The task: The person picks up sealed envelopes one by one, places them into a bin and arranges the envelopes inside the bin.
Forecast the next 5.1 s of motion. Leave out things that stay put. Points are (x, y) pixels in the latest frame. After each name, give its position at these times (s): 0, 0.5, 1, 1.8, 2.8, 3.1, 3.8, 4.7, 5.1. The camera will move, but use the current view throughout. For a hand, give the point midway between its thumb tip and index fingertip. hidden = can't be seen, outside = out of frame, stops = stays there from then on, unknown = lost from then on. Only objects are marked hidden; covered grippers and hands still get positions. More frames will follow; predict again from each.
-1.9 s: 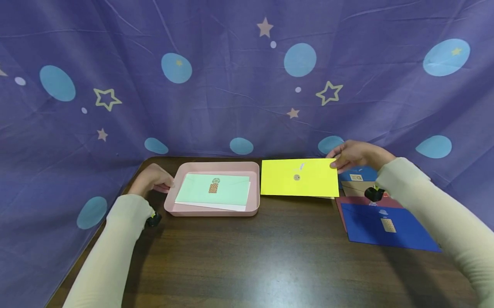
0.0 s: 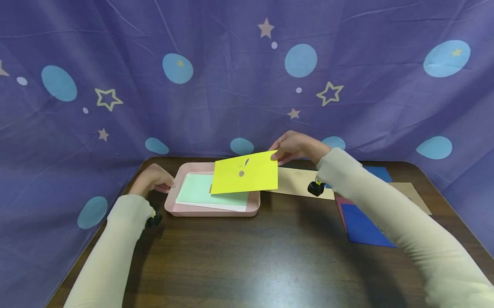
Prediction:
yellow envelope: (245, 173) (236, 177) (227, 178) (217, 184) (212, 190) (212, 193) stops
right hand: (264, 157) (253, 161) (246, 163) (240, 169) (237, 177) (236, 177) (238, 172) (277, 159) (294, 161)

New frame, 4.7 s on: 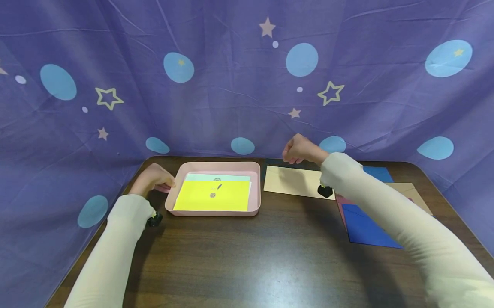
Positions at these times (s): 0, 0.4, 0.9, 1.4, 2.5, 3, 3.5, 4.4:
right hand: (278, 159) (294, 161) (303, 167) (302, 173) (303, 178) stops

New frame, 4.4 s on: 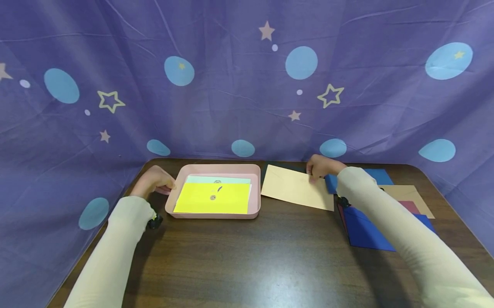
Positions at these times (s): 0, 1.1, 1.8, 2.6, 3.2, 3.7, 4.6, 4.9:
cream envelope: (297, 187) (296, 175) (291, 164) (284, 156) (282, 165) (282, 169) (271, 181) (266, 183)
right hand: (304, 180) (305, 171) (301, 159) (295, 150) (289, 151) (287, 154) (274, 164) (268, 166)

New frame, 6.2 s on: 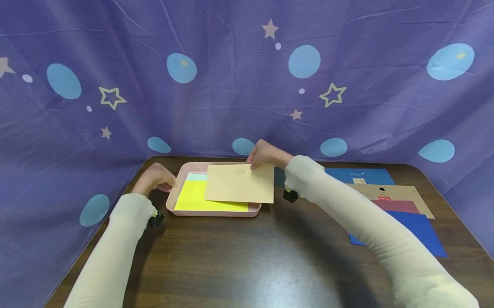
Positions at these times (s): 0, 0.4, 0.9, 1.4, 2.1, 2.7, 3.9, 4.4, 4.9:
cream envelope: (240, 183) (232, 184) (225, 186) (220, 187) (220, 189) (218, 192) (218, 196) stops
right hand: (244, 167) (237, 168) (230, 170) (227, 173) (232, 173) (231, 174) (231, 172) (252, 168) (292, 171)

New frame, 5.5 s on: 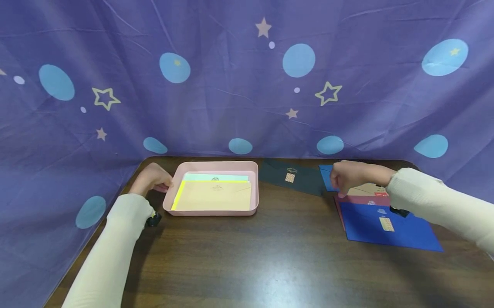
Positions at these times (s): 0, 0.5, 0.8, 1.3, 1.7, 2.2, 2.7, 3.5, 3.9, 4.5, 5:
royal blue envelope: (387, 225) (387, 225) (387, 225) (387, 225) (387, 225) (381, 227) (383, 228) (365, 229) (358, 224) (342, 209) (322, 195)
right hand: (332, 195) (344, 208) (345, 210) (352, 214) (351, 214) (352, 215) (352, 214) (356, 200) (352, 197) (331, 185) (318, 171)

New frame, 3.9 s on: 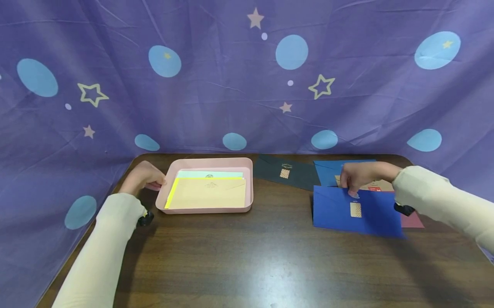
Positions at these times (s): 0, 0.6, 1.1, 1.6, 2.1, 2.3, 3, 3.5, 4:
royal blue envelope: (357, 210) (339, 198) (319, 186) (301, 178) (294, 175) (291, 170) (256, 147) (231, 143) (219, 155)
right hand: (347, 191) (327, 180) (313, 166) (300, 158) (293, 156) (291, 151) (263, 131) (239, 129) (224, 140)

